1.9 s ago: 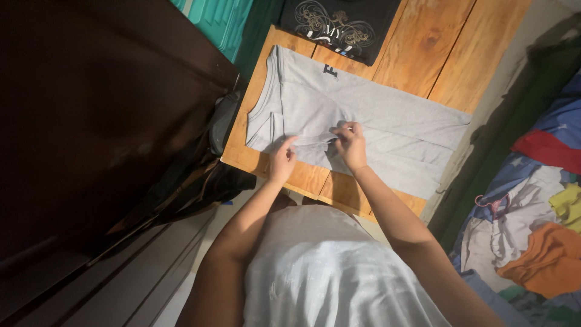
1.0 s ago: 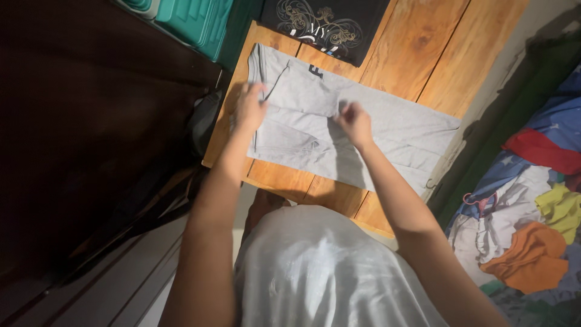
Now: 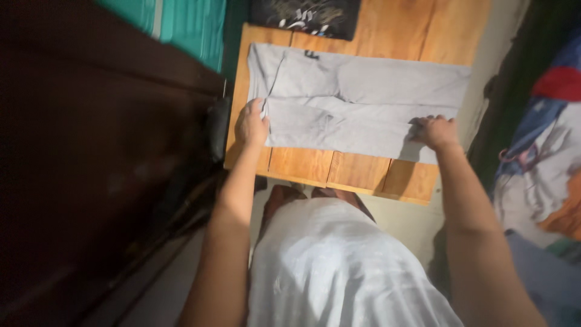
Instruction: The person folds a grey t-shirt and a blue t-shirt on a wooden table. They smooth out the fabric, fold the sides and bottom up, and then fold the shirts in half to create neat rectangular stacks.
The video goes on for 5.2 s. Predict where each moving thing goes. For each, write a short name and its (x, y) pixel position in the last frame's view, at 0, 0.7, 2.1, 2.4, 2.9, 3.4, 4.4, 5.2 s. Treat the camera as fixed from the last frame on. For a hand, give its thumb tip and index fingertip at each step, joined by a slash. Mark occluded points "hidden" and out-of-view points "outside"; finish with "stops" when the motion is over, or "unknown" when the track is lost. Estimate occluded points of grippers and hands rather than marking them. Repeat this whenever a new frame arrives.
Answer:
grey printed t-shirt: (356, 104) (338, 100) (348, 93) (366, 88) (349, 92) (355, 95) (325, 95) (328, 93)
left hand: (266, 119)/(259, 101) (401, 123)/(410, 109) (429, 118)/(423, 113) (436, 114)/(441, 93) (434, 128)/(443, 100) (443, 99)/(435, 78) (345, 88)/(350, 63) (345, 101)/(350, 77)
right hand: (408, 141)/(415, 123) (449, 132)/(451, 129) (447, 122)/(441, 122) (450, 112)/(436, 116) (464, 98)/(435, 100) (455, 97)/(449, 91) (338, 123)/(348, 101) (351, 96)/(360, 78)

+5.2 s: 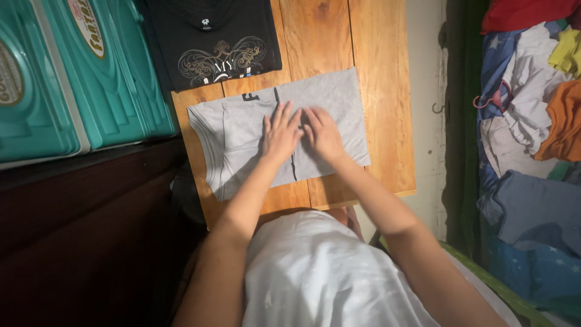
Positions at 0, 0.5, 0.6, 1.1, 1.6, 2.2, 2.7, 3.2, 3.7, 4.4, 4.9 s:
grey printed t-shirt: (280, 132) (280, 133) (278, 132) (286, 136) (341, 139) (309, 144) (310, 142) (309, 163) (348, 120) (325, 125) (325, 120)
left hand: (300, 133)/(297, 107) (305, 148)/(299, 108) (304, 147)/(298, 109) (306, 163)/(304, 136) (308, 148)/(303, 127) (287, 155)/(272, 127) (289, 171)/(280, 139) (342, 140)/(350, 132) (309, 122)/(323, 117) (284, 135)/(274, 126) (287, 113)/(281, 109)
right hand: (304, 129)/(307, 108) (319, 144)/(326, 118) (333, 144)/(342, 120) (356, 143)/(357, 129) (377, 143)/(383, 105) (321, 163)/(330, 140) (345, 153)/(355, 144) (342, 179)/(343, 159) (397, 152)/(387, 139) (369, 132)/(374, 127) (366, 109)/(374, 90)

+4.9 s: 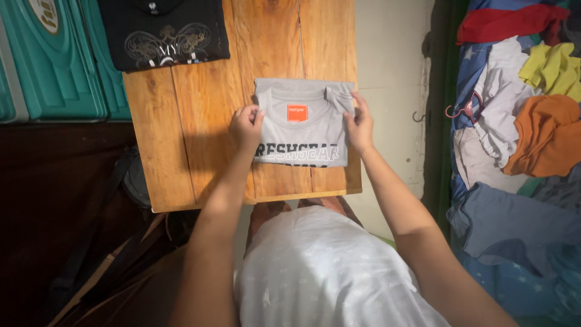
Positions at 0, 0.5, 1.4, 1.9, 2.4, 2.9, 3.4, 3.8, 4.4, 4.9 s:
grey printed t-shirt: (302, 123) (302, 121) (267, 117) outside outside outside outside outside outside (78, 19)
left hand: (263, 113)/(256, 109) (262, 123)/(256, 103) (222, 129)/(222, 115) outside (87, 5)/(83, 4) (101, 1)/(106, 15) outside (128, 13)/outside (138, 25)/outside (198, 127)/(188, 98)
right hand: (345, 113)/(354, 94) (346, 122)/(362, 109) (303, 130)/(301, 119) outside outside outside outside (124, 7)/outside (192, 29)/outside (283, 153)/(306, 135)

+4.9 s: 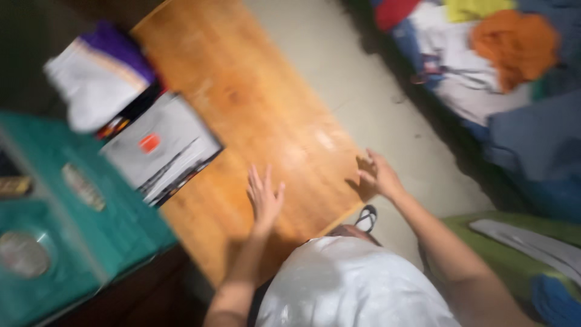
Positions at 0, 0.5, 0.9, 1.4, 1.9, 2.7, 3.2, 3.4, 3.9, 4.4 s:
light blue printed t-shirt: (558, 23) (558, 23) (558, 23) (558, 23) outside outside outside outside outside outside
left hand: (282, 185)/(267, 165) (451, 181)/(460, 155) (500, 144)/(508, 117) (531, 56)/(542, 30) (550, 28)/(557, 5) (577, 31)/outside outside outside outside outside
right hand: (358, 174)/(369, 150) (508, 200)/(528, 183) (555, 166)/(568, 151) outside outside outside outside outside outside outside

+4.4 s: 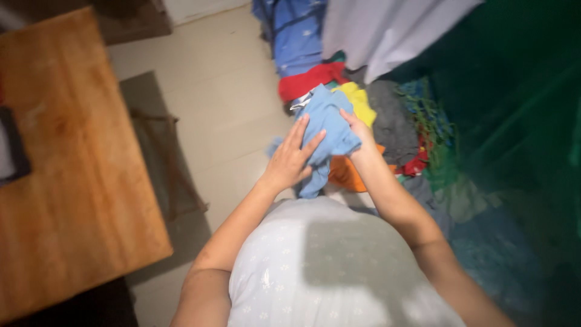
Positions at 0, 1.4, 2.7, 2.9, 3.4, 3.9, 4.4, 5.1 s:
light blue printed t-shirt: (322, 132) (236, 140) (269, 94) (251, 129) (227, 131) (192, 155) (226, 140) (218, 133)
left hand: (307, 168)/(322, 133) (190, 152)/(196, 146) (203, 158)/(204, 151) (192, 141)/(194, 131) (158, 170)/(155, 160) (139, 154)/(149, 141) (177, 149)/(174, 140) (182, 135)/(187, 121)
right hand: (342, 110)/(336, 101) (202, 129)/(200, 127) (268, 16)/(265, 21) (246, 109)/(237, 74) (203, 90)/(188, 96) (179, 155)/(161, 126) (181, 108)/(167, 116) (205, 105)/(201, 102)

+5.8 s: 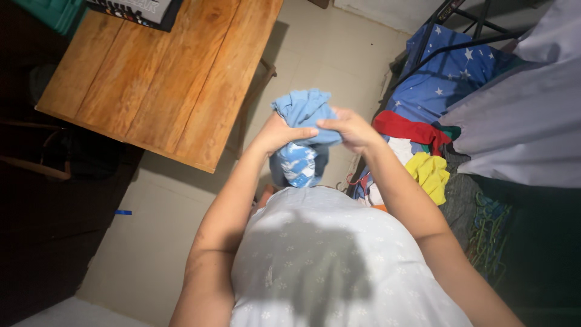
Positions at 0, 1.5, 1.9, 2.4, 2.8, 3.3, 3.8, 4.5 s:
light blue printed t-shirt: (302, 132) (304, 118) (274, 129) (293, 120) (315, 110) (312, 115) (293, 105) (284, 121)
left hand: (314, 134)/(312, 109) (256, 131)/(258, 125) (278, 107)/(286, 107) (285, 122)/(277, 112) (292, 128)/(284, 113) (275, 134)/(283, 124) (262, 109)/(273, 106) (291, 129)/(292, 114)
right hand: (322, 120)/(315, 117) (364, 70)/(379, 68) (304, 129)/(306, 109) (327, 96)/(325, 104) (362, 69)/(360, 83) (382, 54)/(377, 62) (351, 76)/(349, 76) (318, 107)/(314, 112)

